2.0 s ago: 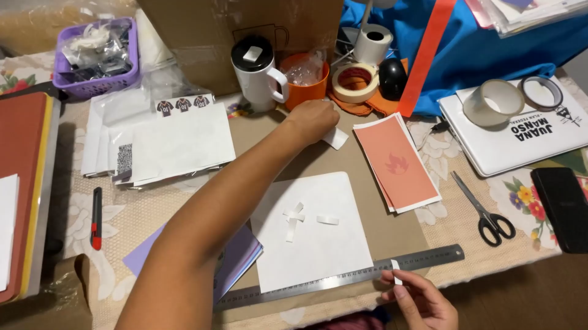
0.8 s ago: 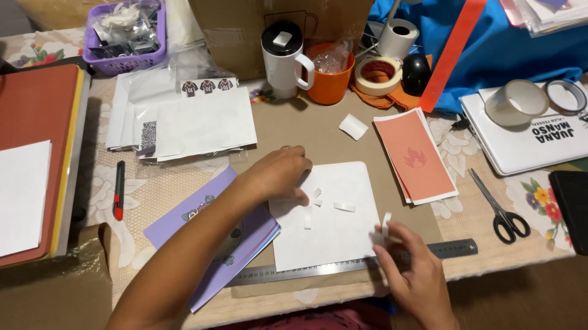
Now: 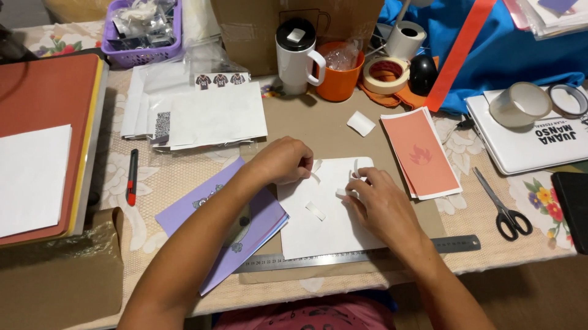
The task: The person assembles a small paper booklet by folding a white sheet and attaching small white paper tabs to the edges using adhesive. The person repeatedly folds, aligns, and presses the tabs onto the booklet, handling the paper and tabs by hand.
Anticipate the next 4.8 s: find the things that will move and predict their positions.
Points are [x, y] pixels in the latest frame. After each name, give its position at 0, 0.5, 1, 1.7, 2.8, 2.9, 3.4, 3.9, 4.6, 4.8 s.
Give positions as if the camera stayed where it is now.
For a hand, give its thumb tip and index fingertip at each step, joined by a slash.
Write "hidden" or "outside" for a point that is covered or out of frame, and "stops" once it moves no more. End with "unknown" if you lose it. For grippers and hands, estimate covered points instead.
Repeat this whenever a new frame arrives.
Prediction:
white paper booklet sheets: [331, 211] [331, 211] [331, 211] [331, 211] [331, 211] [332, 211] [340, 204] [364, 171] [358, 177] [356, 179]
small white adhesive tab: [356, 168] [339, 118] [332, 102] [359, 200] [395, 199] [395, 200] [420, 151] [442, 140] [427, 145] [423, 146]
small white adhesive tab: [342, 192] [333, 155] [325, 120] stops
small white adhesive tab: [315, 211] [315, 211] [315, 211] [317, 208] hidden hidden hidden hidden [306, 141] [306, 141]
small white adhesive tab: [316, 168] [309, 139] [315, 129] stops
small white adhesive tab: [316, 178] [315, 161] [310, 142] [308, 133] stops
small white adhesive tab: hidden [294, 144] [298, 139] [303, 132] [303, 132] [303, 132] [303, 132] hidden hidden hidden
left hand: [307, 174]/[308, 170] [288, 151]/[300, 142] [303, 131]/[307, 122] [306, 194]/[305, 200] [320, 194]/[314, 165] [321, 194]/[317, 164] [328, 188]/[335, 160] [316, 169]/[316, 143] [324, 182]/[321, 181] [325, 175]/[321, 183]
right hand: [350, 197]/[348, 190] [328, 155]/[329, 134] [319, 138]/[322, 113] [349, 239]/[354, 212] [359, 252]/[383, 205] [360, 251]/[383, 205] [377, 187]/[405, 157] [418, 166]/[420, 166] [401, 173]/[420, 155] [399, 178]/[425, 163]

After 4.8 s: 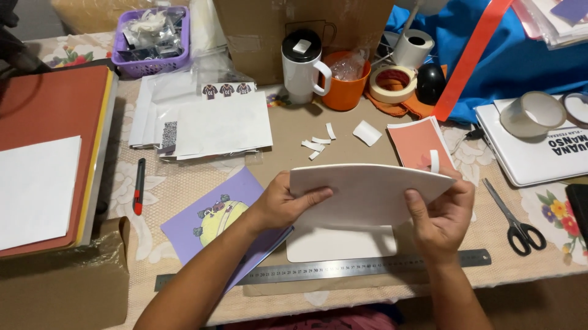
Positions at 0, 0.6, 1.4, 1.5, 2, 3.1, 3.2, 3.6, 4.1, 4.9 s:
white paper booklet sheets: [366, 194] [363, 194] [362, 200] [361, 199] [359, 200] [366, 203] [365, 206] [361, 214] [357, 225] [372, 207]
small white adhesive tab: [435, 161] [439, 192] [373, 185] [368, 183] [371, 179] [391, 183] [389, 183] [394, 188] hidden hidden
left hand: [333, 190]/[330, 198] [328, 200]/[336, 193] [330, 204]/[339, 198] [331, 204]/[340, 196] [331, 207]/[341, 200] [336, 218]/[346, 198] [340, 221]/[347, 189] [348, 222]/[358, 199] [347, 232]/[363, 207] [323, 208]/[337, 186]
right hand: [410, 193]/[437, 179] [446, 205]/[450, 184] [374, 194]/[376, 191] [370, 191]/[372, 188] [372, 184]/[376, 179] [386, 185]/[403, 189] [384, 185]/[400, 187] [396, 186]/[397, 199] [396, 193]/[400, 195] [415, 202]/[427, 180]

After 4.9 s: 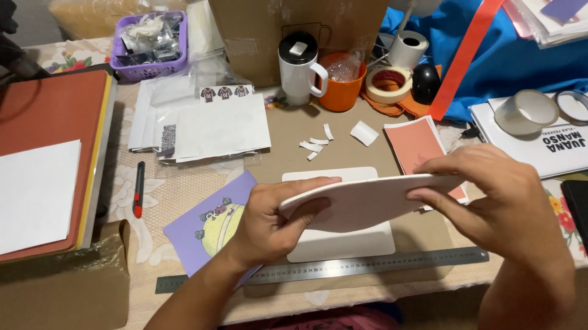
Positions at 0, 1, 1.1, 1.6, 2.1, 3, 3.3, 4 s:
white paper booklet sheets: [367, 202] [339, 169] [332, 162] [336, 162] [337, 186] [352, 204] [348, 208] [347, 208]
left hand: [320, 206]/[333, 183] [289, 139]/[292, 129] [283, 132]/[282, 118] [278, 140]/[275, 128] [297, 162]/[307, 157] [316, 198]/[311, 192] [310, 200]/[302, 195] [305, 188]/[297, 181]
right hand: [410, 198]/[422, 175] [393, 182]/[402, 132] [380, 195]/[377, 167] [397, 187]/[415, 155] [403, 192]/[418, 158] [392, 198]/[394, 177] [384, 195]/[390, 171] [342, 133]/[341, 133]

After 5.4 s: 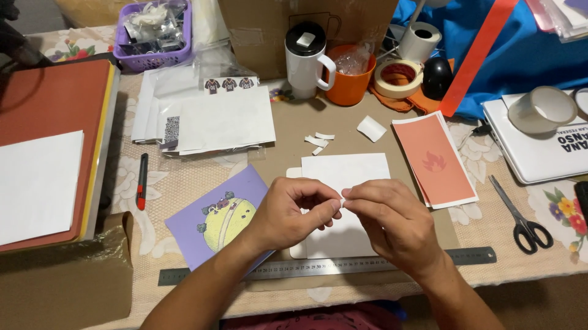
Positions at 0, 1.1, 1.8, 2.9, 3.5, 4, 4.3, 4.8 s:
small white adhesive tab: [343, 203] [432, 237] [414, 268] [369, 225] [353, 147] [351, 142] [350, 148] [363, 148]
left hand: [340, 203]/[341, 210] [339, 198]/[325, 195] [375, 49]/[384, 47] [364, 217]/[362, 199] [348, 165]/[355, 147] [343, 159]/[351, 140] [345, 157]/[350, 141] [358, 154]/[357, 141]
right hand: [359, 207]/[347, 203] [435, 239]/[428, 231] [420, 274]/[417, 261] [378, 237]/[371, 223] [352, 186]/[359, 154] [351, 183]/[357, 154] [356, 175]/[360, 152] [371, 163]/[379, 138]

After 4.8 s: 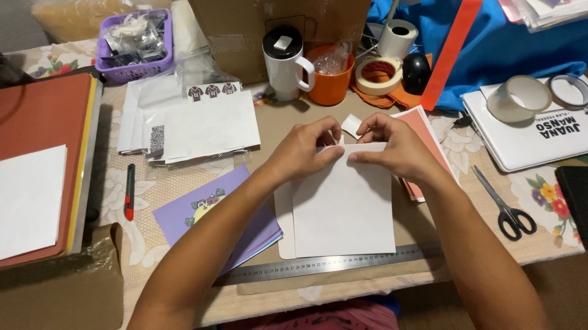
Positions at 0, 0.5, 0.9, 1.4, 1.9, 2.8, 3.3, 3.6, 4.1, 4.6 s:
white paper booklet sheets: [343, 200] [347, 206] [339, 188] [332, 167] [335, 204] [335, 225] stops
small white adhesive tab: [303, 151] [303, 151] [303, 151] [303, 151] [303, 151] [303, 151] [302, 150] [300, 158] [329, 207] [334, 216]
left hand: [339, 153]/[337, 140] [351, 159]/[345, 167] [344, 152]/[340, 158] [294, 122]/[297, 128] [285, 210]/[284, 202] [288, 270]/[281, 257] [297, 157]/[300, 156] [310, 154]/[313, 153] [323, 206]/[329, 210] [329, 216]/[332, 220]
right hand: [352, 161]/[359, 136] [361, 169]/[375, 138] [357, 183]/[369, 150] [403, 192]/[394, 171] [379, 195]/[384, 164] [329, 185]/[323, 165] [359, 204]/[358, 192] [353, 206]/[356, 193] [337, 208]/[335, 205] [339, 222]/[339, 219]

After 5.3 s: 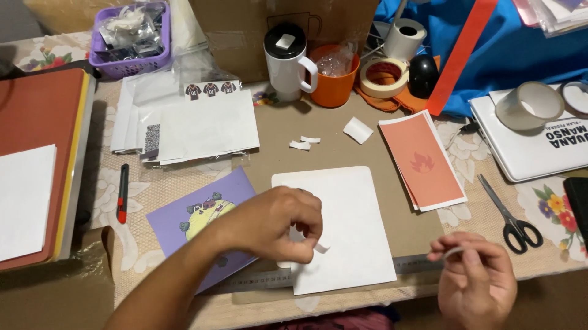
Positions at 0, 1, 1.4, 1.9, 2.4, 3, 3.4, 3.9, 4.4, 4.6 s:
small white adhesive tab: [452, 252] [381, 257] [345, 238] [332, 221] [333, 207] [333, 208] [335, 197] [333, 177] [329, 170] [328, 173]
left hand: [305, 245]/[307, 245] [372, 247]/[374, 239] [339, 236]/[338, 237] [330, 228]/[331, 212] [319, 217]/[327, 202] [328, 212]/[329, 214] [335, 203]/[335, 199] [334, 184]/[330, 179] [325, 178]/[329, 171] [320, 182]/[322, 179]
right hand: [469, 254]/[464, 250] [381, 271]/[383, 266] [359, 257]/[357, 246] [338, 231]/[334, 222] [353, 220]/[341, 205] [354, 200]/[349, 199] [354, 213]/[342, 215] [344, 204]/[341, 173] [342, 211]/[338, 171] [342, 213]/[337, 171]

